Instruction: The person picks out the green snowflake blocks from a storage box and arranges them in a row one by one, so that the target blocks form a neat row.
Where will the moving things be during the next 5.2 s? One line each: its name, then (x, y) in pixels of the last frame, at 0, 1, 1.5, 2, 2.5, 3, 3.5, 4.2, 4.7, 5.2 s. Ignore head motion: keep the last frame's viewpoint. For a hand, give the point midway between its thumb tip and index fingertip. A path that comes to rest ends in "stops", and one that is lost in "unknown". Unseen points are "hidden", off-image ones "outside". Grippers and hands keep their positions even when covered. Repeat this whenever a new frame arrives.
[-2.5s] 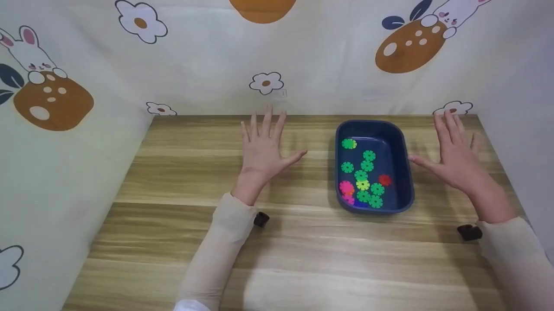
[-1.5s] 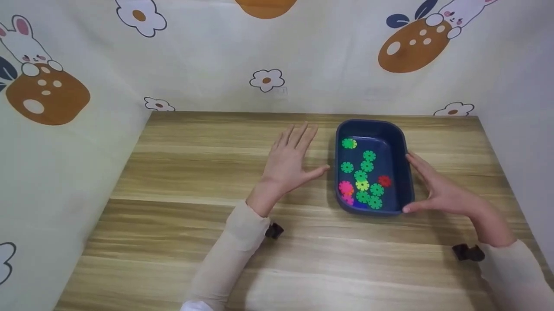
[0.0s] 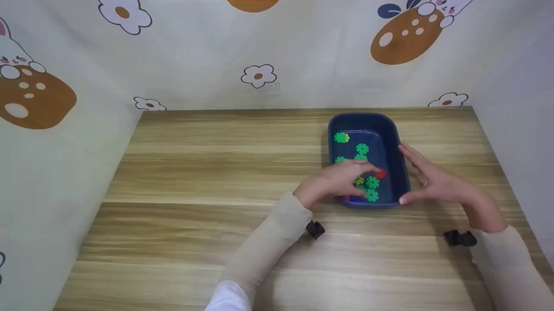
green snowflake block: hidden (363, 195) (366, 194) (371, 177) (360, 155) (340, 143) (324, 138) (306, 138) (300, 142) (297, 147)
left hand: (370, 188) (360, 195) (363, 195) (374, 181) (355, 153) (336, 141) (320, 136) (301, 136) (296, 140) (294, 145)

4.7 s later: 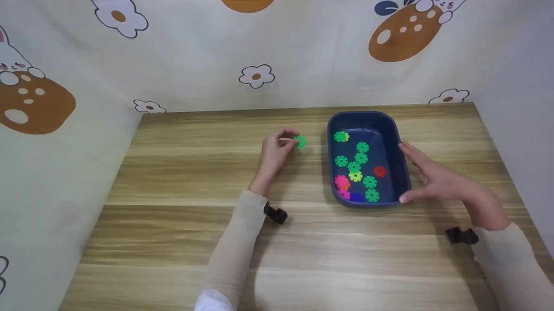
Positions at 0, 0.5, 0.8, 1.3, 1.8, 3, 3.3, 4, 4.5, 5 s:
left hand: (295, 140) (293, 145) (293, 149) (293, 143) (309, 135) (355, 151) (365, 159) (375, 190) (367, 197) (365, 198)

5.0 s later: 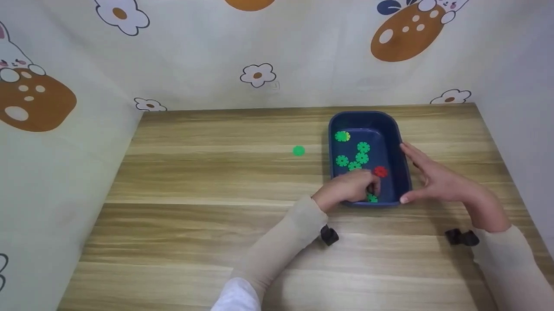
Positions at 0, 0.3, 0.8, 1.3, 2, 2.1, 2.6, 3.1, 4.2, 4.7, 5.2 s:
green snowflake block: (372, 198) (374, 198) (377, 197) (382, 192) (388, 179) (386, 176) (377, 163) (360, 154) (310, 142) (296, 142) (290, 145)
left hand: (366, 199) (369, 200) (374, 195) (378, 190) (381, 176) (380, 173) (368, 160) (350, 151) (302, 141) (289, 141) (282, 144)

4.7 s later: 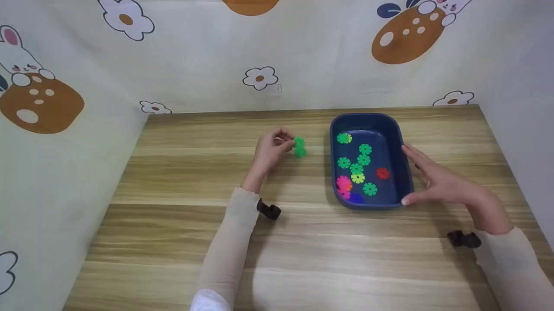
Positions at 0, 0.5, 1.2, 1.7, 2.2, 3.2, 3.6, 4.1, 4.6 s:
green snowflake block: (298, 143) (291, 147) (288, 151) stops
left hand: (290, 143) (284, 146) (280, 150) (278, 148) (285, 142) (315, 136) (331, 140) (353, 149) (368, 161)

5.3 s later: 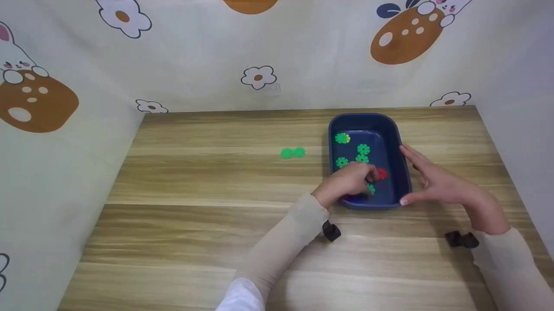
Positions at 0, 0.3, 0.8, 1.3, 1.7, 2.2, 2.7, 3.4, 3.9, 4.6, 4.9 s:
green snowflake block: (370, 188) (368, 189) (373, 184) (379, 181) (380, 174) (361, 154) (329, 140) (294, 140) (282, 145) (274, 151) (275, 152)
left hand: (370, 190) (363, 191) (369, 185) (375, 181) (376, 174) (356, 152) (323, 140) (288, 140) (276, 144) (268, 150) (267, 151)

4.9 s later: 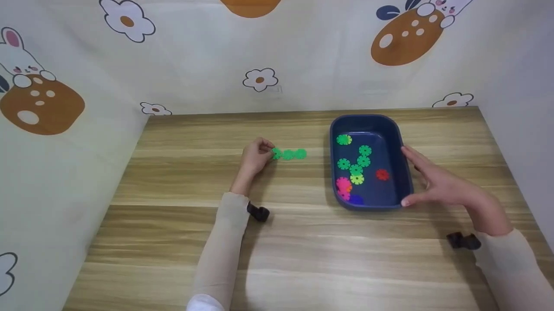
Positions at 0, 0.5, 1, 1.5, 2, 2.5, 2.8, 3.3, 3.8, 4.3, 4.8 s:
green snowflake block: (356, 170) (356, 170) (356, 170) (356, 170) (356, 170) (363, 176) (367, 180) (373, 186) (372, 194) (373, 196) (378, 197)
left hand: (269, 152) (266, 148) (275, 143) (299, 141) (331, 146) (366, 158) (372, 159) (370, 188) (364, 193) (367, 193) (372, 193)

